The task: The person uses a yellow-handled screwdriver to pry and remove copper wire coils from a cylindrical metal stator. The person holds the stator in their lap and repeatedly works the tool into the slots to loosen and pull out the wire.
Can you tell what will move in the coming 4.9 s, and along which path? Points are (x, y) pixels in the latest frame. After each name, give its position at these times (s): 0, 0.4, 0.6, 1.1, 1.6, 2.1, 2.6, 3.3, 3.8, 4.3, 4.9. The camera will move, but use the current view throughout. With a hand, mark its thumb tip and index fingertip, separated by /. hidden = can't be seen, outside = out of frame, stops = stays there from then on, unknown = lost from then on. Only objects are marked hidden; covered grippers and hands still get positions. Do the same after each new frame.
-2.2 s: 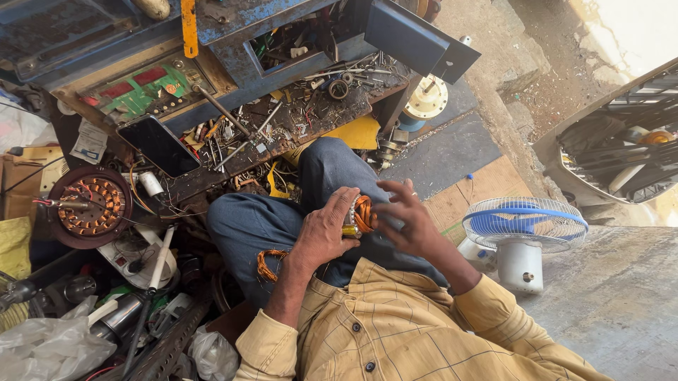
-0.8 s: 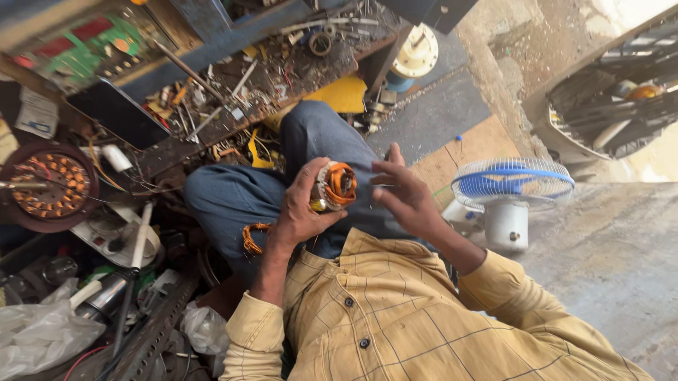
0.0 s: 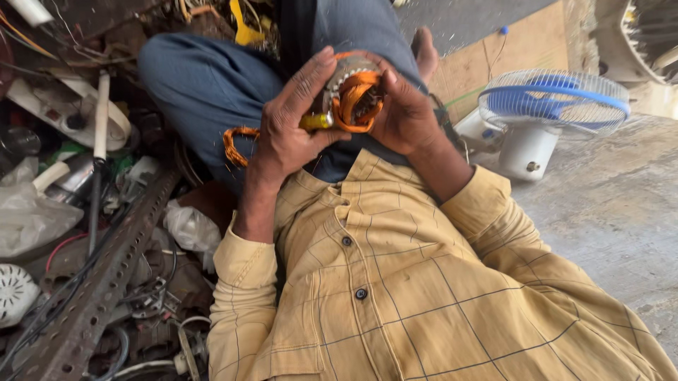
metal stator with copper windings: (355, 93) (351, 92) (358, 97) (355, 96) (354, 87) (353, 94) (349, 109) (392, 103) (397, 104) (395, 107) (390, 110)
yellow-handled screwdriver: (316, 122) (309, 119) (320, 126) (283, 126) (335, 110) (298, 110) (329, 150) (308, 155) (313, 176) (312, 173) (317, 137)
left hand: (355, 137)/(332, 62) (348, 129)/(333, 67) (347, 122)/(345, 76) (327, 123)/(313, 80) (358, 101)/(333, 61) (339, 106)/(319, 67) (359, 143)/(330, 80) (353, 154)/(327, 113) (342, 169)/(339, 167) (341, 170)/(336, 155) (354, 136)/(346, 137)
right hand: (393, 73)/(346, 56) (392, 88)/(351, 50) (404, 79)/(356, 56) (401, 82)/(364, 76) (392, 79)/(360, 75) (397, 79)/(363, 80) (379, 93)/(349, 70) (447, 63)/(362, 79) (455, 70)/(371, 77) (450, 74)/(373, 78) (444, 75)/(371, 77)

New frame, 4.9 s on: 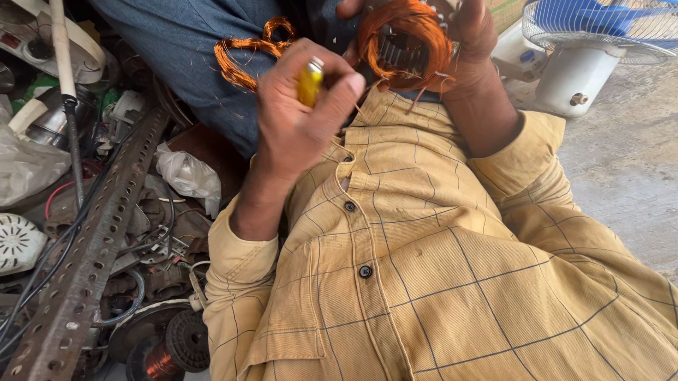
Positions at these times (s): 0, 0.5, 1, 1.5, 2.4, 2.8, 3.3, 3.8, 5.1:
metal stator with copper windings: (406, 42) (408, 46) (418, 43) (436, 22) (432, 21) (425, 24) (424, 28) (421, 32) (427, 18)
yellow-handled screwdriver: (309, 83) (305, 83) (269, 85) (258, 103) (365, 168) (375, 125) (347, 155) (322, 175) (334, 128)
left hand: (357, 80)/(347, 82) (350, 101)/(346, 71) (308, 91)/(306, 82) (305, 95)/(294, 82) (400, 127)/(381, 97) (386, 77)/(371, 64) (355, 106)/(342, 102) (350, 135)/(336, 128) (359, 119)/(348, 92)

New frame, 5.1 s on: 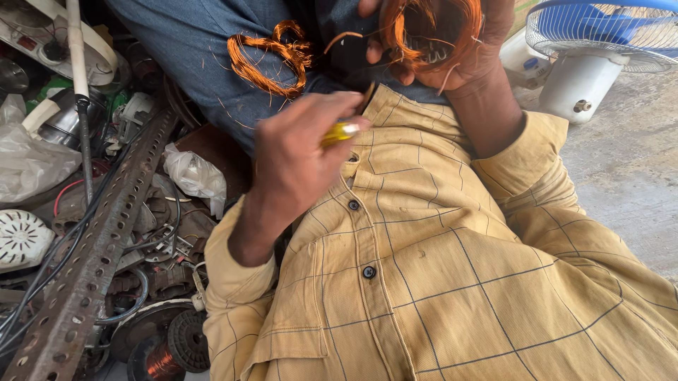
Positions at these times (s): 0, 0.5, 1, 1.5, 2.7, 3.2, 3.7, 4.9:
metal stator with copper windings: (431, 29) (437, 26) (421, 38) (409, 41) (405, 44) (415, 40) (406, 40) (412, 41)
yellow-handled screwdriver: (338, 133) (284, 83) (203, 109) (222, 89) (304, 27) (261, 119) (324, 100) (333, 99)
left hand: (363, 125)/(353, 99) (310, 71)/(303, 55) (250, 106)/(243, 96) (268, 66)/(258, 53) outside (302, 73)/(296, 54) (346, 56)/(336, 39) (373, 85)/(356, 81)
right hand: outside outside outside (485, 1)/outside outside/(374, 20) outside/(376, 11) outside/(368, 19) outside/(377, 11)

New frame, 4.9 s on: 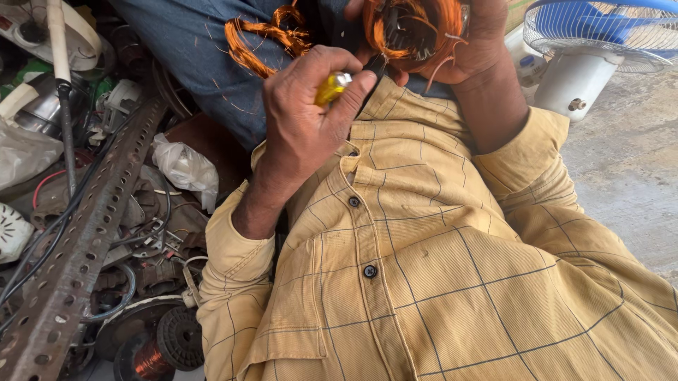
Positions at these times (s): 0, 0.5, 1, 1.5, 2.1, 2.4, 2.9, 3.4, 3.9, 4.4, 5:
metal stator with copper windings: (413, 29) (405, 37) (401, 40) (404, 39) (427, 26) (420, 26) (418, 28) (421, 25) (415, 18) (411, 13) (408, 17)
yellow-handled screwdriver: (332, 88) (307, 73) (304, 71) (295, 72) (298, 129) (345, 113) (347, 143) (276, 151) (309, 98) (291, 101) (377, 149)
left hand: (374, 74)/(356, 69) (345, 58)/(338, 63) (358, 72)/(345, 71) (323, 57)/(317, 58) (321, 104)/(298, 59) (356, 78)/(348, 57) (361, 137)/(369, 124) (306, 151)/(303, 138) (340, 86)/(329, 56) (323, 78)/(310, 65) (399, 120)/(407, 91)
right hand: outside outside/(369, 6) outside/(371, 7) outside/(373, 6) outside outside outside outside outside outside outside

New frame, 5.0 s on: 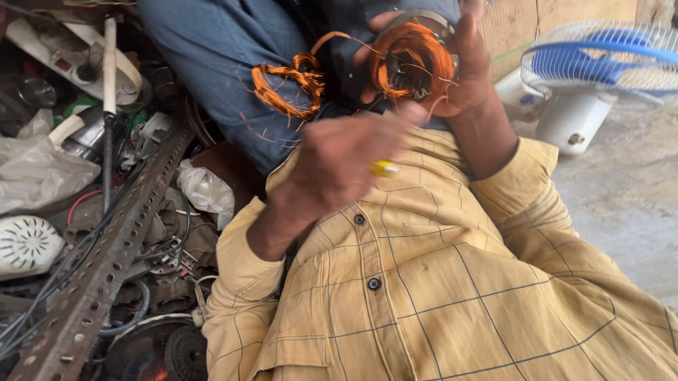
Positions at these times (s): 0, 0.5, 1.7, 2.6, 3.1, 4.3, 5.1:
metal stator with copper windings: (414, 58) (419, 72) (414, 73) (416, 70) (418, 80) (412, 75) (429, 68)
yellow-handled screwdriver: (383, 168) (374, 117) (374, 138) (382, 144) (394, 152) (385, 128) (227, 112)
left hand: (403, 144)/(411, 120) (380, 101)/(407, 84) (373, 102)/(376, 90) (392, 121)/(411, 91) (396, 126)/(414, 114) (385, 102)/(415, 99) (273, 73)/(278, 59)
right hand: (481, 6)/(379, 25) (475, 36)/(388, 34) (457, 47)/(384, 40) (462, 45)/(387, 41) (455, 67)/(389, 49) (440, 43)/(385, 46) (481, 34)/(395, 40)

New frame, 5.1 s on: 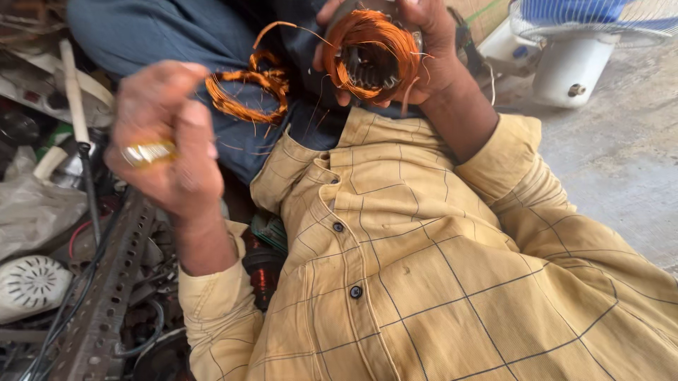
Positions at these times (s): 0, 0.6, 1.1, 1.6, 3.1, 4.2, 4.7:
metal stator with copper windings: (372, 53) (346, 61) (379, 60) (384, 73) (372, 72) (346, 98) (351, 100)
yellow-handled screwdriver: (151, 153) (279, 161) (239, 153) hidden (357, 149) (274, 115) (301, 122)
left hand: (194, 99)/(194, 83) (304, 112)/(301, 103) (224, 200)/(256, 103) outside/(302, 307) (353, 123)/(369, 96) (324, 135)/(286, 128) (373, 142)/(302, 115)
right hand: (419, 4)/(331, 26) (386, 27)/(346, 27) (428, 7)/(332, 50) (435, 32)/(335, 49) (414, 27)/(328, 36) (393, 128)/(385, 113) (394, 132)/(376, 108)

